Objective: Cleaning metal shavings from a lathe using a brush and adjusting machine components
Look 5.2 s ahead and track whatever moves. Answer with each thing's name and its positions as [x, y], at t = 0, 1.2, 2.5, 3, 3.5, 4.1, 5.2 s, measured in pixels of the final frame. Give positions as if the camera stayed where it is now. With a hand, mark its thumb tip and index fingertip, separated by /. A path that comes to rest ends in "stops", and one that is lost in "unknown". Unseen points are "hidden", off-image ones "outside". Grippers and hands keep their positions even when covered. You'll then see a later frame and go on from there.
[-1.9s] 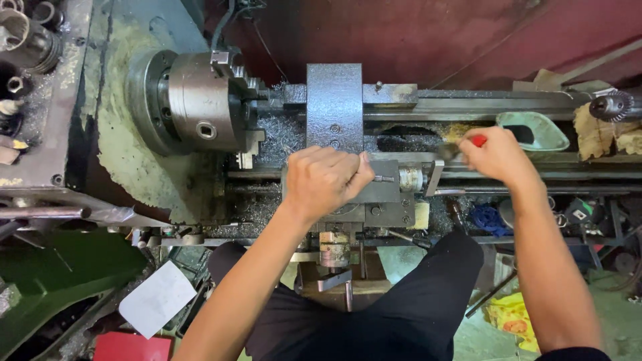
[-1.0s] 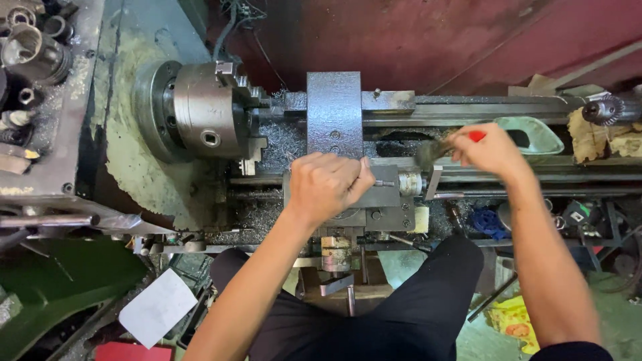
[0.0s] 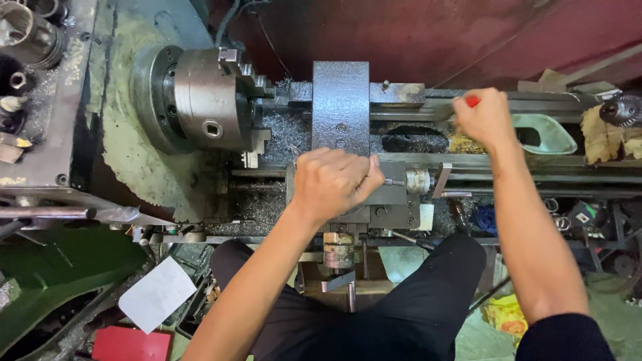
red-handled paintbrush: [465, 103] [458, 107] [411, 105] [412, 109] [399, 107] [432, 107] [429, 108]
right hand: [458, 103]/[456, 117] [446, 114]/[455, 114] [411, 106]/[416, 106] [414, 111]/[415, 109] [397, 112]/[398, 110] [434, 109]/[437, 109] [429, 114]/[426, 112]

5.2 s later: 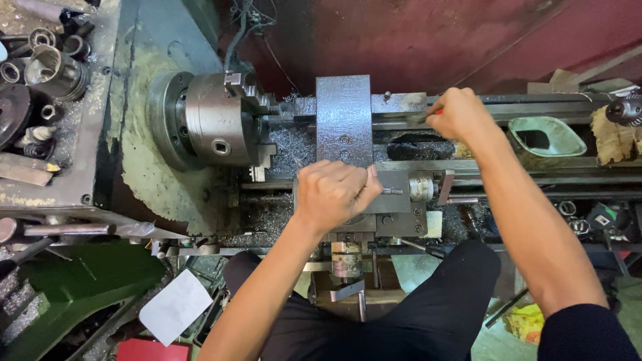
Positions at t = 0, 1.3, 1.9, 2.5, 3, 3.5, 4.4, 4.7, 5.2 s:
red-handled paintbrush: [429, 116] [383, 110] [443, 102] [472, 86] [479, 78] [468, 79] [462, 80] [457, 91] [462, 88]
right hand: [429, 122]/[427, 120] [382, 119]/[384, 124] [439, 105]/[438, 102] [471, 86]/[472, 92] [481, 76]/[480, 84] [465, 79]/[469, 85] [459, 80]/[459, 85] [452, 91]/[454, 99] [460, 89]/[463, 96]

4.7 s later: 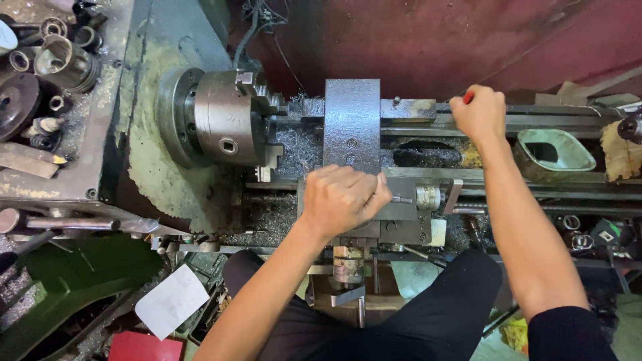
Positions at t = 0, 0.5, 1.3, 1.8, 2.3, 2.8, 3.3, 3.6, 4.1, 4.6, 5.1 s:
red-handled paintbrush: [466, 98] [471, 95] [441, 98] [450, 107] [431, 159] [439, 166] [414, 220] [416, 232] [403, 261] [424, 264] [437, 268]
right hand: [462, 98]/[463, 106] [469, 96]/[472, 103] [445, 99]/[441, 97] [451, 108]/[450, 105] [433, 158]/[430, 155] [437, 168]/[429, 166] [408, 215]/[403, 213] [413, 233]/[408, 230] [400, 261]/[396, 259] [416, 262]/[413, 258] [425, 269]/[421, 265]

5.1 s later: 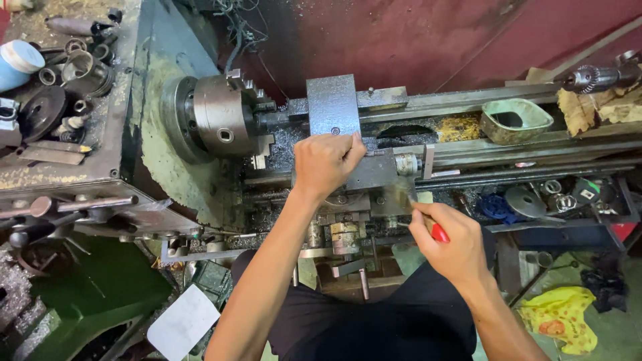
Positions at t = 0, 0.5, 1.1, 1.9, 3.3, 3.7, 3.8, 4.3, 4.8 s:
red-handled paintbrush: [418, 213] [392, 219] [398, 219] [407, 211] [380, 233] [402, 229] [389, 235] [399, 233] [402, 231]
right hand: [408, 215]/[404, 213] [388, 222]/[385, 218] [394, 223]/[391, 217] [416, 206]/[409, 207] [378, 236]/[373, 234] [405, 232]/[400, 230] [392, 233]/[387, 234] [402, 234]/[397, 231] [406, 234]/[401, 230]

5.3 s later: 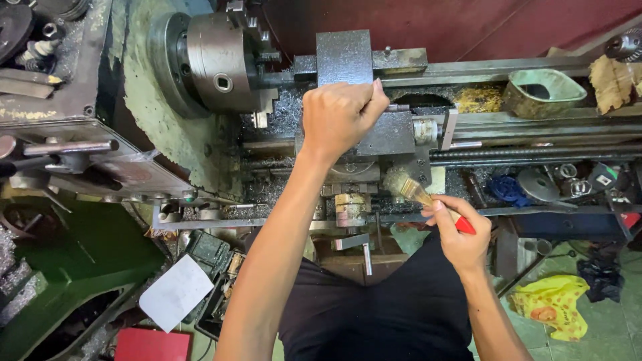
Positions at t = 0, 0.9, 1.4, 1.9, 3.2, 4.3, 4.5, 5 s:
red-handled paintbrush: [430, 203] [430, 205] [423, 200] [428, 195] [431, 197] [438, 187] [444, 194] [438, 184]
right hand: [435, 202]/[428, 198] [433, 207]/[428, 201] [428, 201]/[423, 195] [433, 195]/[427, 191] [434, 197]/[428, 195] [440, 184]/[434, 182] [447, 191]/[441, 188] [444, 181]/[438, 177]

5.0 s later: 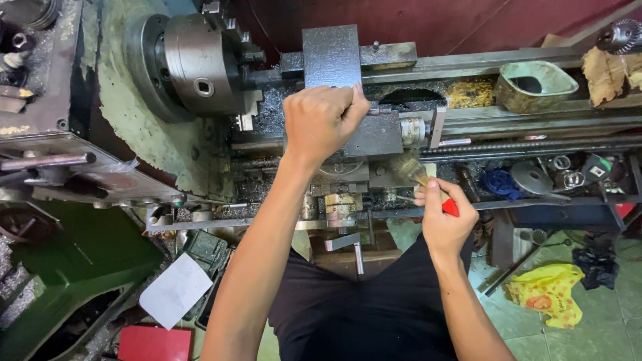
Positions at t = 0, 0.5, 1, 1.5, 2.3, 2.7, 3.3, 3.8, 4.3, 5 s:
red-handled paintbrush: [426, 186] [417, 194] [428, 201] [427, 195] [429, 170] [429, 172] [425, 177] [424, 192] [430, 203] [378, 212]
right hand: [432, 182]/[426, 178] [413, 200]/[410, 190] [420, 202]/[419, 198] [425, 196]/[424, 191] [427, 166]/[423, 162] [430, 172]/[427, 168] [419, 182]/[420, 173] [421, 193]/[422, 189] [424, 208]/[421, 203] [383, 226]/[371, 214]

